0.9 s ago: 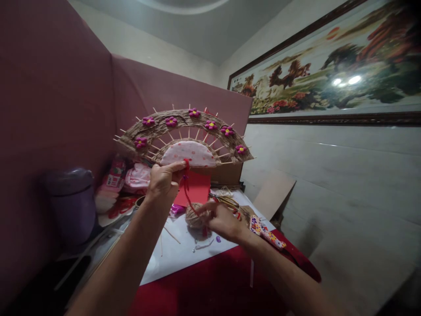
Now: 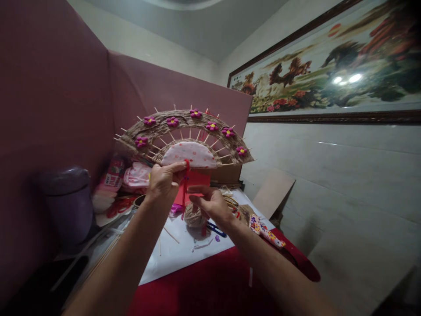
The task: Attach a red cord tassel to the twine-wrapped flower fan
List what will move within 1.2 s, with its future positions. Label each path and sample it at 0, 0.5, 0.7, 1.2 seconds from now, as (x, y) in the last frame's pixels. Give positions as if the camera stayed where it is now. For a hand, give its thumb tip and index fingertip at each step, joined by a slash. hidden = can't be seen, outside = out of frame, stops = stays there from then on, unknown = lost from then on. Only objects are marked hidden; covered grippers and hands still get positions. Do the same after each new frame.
right hand: (190, 197)/(189, 193) (191, 209)/(191, 206) (196, 229)/(194, 226) (191, 205)/(191, 199)

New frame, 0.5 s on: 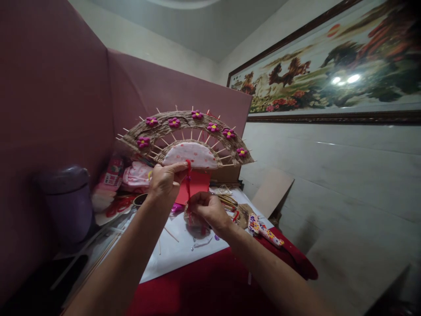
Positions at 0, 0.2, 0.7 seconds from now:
right hand: (190, 207)/(190, 205) (195, 228)/(194, 225) (191, 203)/(190, 198)

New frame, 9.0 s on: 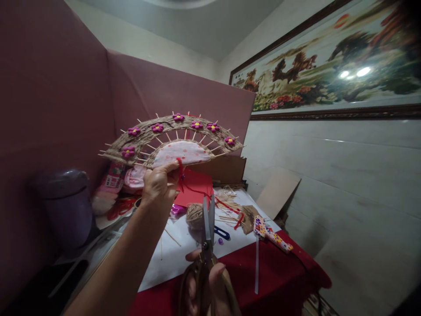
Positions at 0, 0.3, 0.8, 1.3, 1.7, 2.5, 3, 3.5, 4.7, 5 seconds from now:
twine-wrapped flower fan: (176, 140) (177, 141) (178, 142) (177, 142) (188, 144) (199, 149) (195, 147) (202, 152) (199, 150) (198, 149)
red cord tassel: (184, 180) (184, 178) (190, 173) (189, 172) (193, 177) (199, 183) (197, 182) (202, 186) stops
gold-handled scissors: (207, 255) (216, 243) (229, 237) (231, 237) (237, 230) (236, 219) (237, 223) (233, 222) (239, 223) (243, 237)
left hand: (180, 163)/(167, 156) (182, 164)/(169, 154) (182, 165)/(170, 160) (182, 165)/(171, 161) (190, 169)/(180, 161) (197, 173)/(189, 167) (196, 172)/(185, 166) (200, 175)/(192, 168) (196, 174)/(188, 167) unknown
right hand: (221, 261)/(192, 257) (230, 248)/(201, 234) (245, 240)/(216, 231) (250, 237)/(217, 232) (263, 231)/(224, 222) (261, 217)/(228, 212) (262, 221)/(225, 214) (258, 220)/(221, 218) (260, 220)/(228, 219) (260, 230)/(230, 229)

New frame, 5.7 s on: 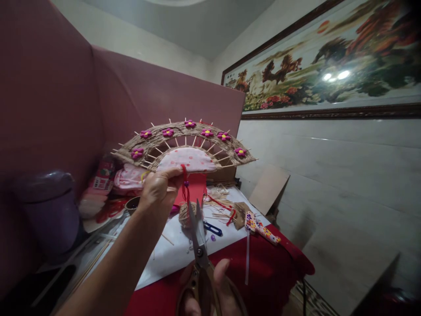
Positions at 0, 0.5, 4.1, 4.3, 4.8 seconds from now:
twine-wrapped flower fan: (184, 147) (188, 148) hidden (191, 158) (177, 172)
red cord tassel: (186, 187) (189, 188) hidden (190, 193) (178, 206)
gold-handled scissors: (201, 259) (201, 254) (229, 240) (238, 236) (231, 215)
right hand: (222, 255)/outside (220, 248)/(185, 274) (211, 243)/(215, 234) (224, 235)/(229, 233) (223, 219)/(224, 219)

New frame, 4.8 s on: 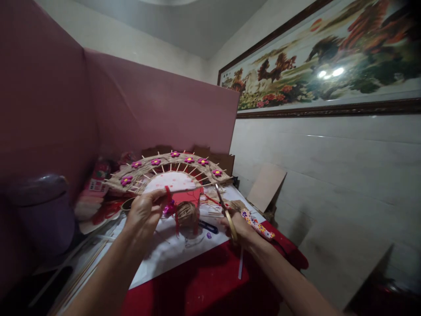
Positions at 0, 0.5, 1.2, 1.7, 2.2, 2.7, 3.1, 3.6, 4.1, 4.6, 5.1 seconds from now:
twine-wrapped flower fan: (170, 172) (174, 181) (180, 185) (188, 186) (184, 196) stops
red cord tassel: (172, 205) (173, 217) (175, 224) (176, 226) (177, 228) (186, 227) (188, 226) (166, 232) (151, 218) (150, 222) (137, 229)
gold-handled scissors: (226, 213) (220, 212) (215, 225) stops
left hand: (166, 192)/(160, 183) (170, 203)/(163, 193) (176, 212)/(173, 204) unknown
right hand: (218, 217)/(219, 217) (212, 221)/(210, 216) (192, 200)/(190, 211) (201, 187)/(199, 198) (194, 200)/(194, 219) (192, 214)/(193, 219) (197, 201)/(201, 204) (204, 212)/(203, 213) (187, 236)/(181, 236) (172, 246)/(171, 245) (154, 226)/(152, 224)

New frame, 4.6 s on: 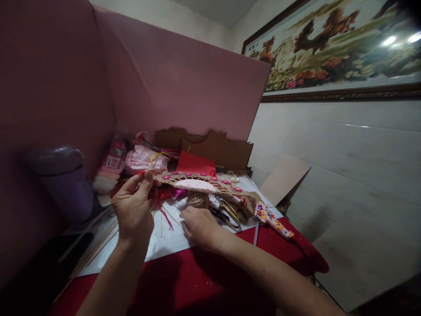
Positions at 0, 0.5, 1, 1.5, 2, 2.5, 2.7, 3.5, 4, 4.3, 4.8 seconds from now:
red cord tassel: (160, 205) (146, 211) (146, 211) (146, 214) (144, 211) (165, 208) (177, 209) (175, 211) stops
left hand: (156, 172)/(155, 171) (143, 170)/(142, 172) (143, 170)/(141, 172) (143, 170)/(141, 172) (143, 170)/(141, 172) (165, 180)/(166, 181) (167, 185)/(169, 183) (168, 188)/(169, 184) (167, 189)/(167, 184) (164, 188)/(163, 185) (163, 189)/(161, 185)
right hand: (181, 229)/(180, 227) (165, 207)/(162, 204) (160, 212)/(161, 211) (154, 215)/(155, 207) (170, 211)/(167, 212) (183, 198)/(185, 196) (181, 202)/(182, 203) (178, 207)/(180, 208) (179, 207)/(182, 208) (177, 209)/(180, 211) (179, 205)/(183, 206)

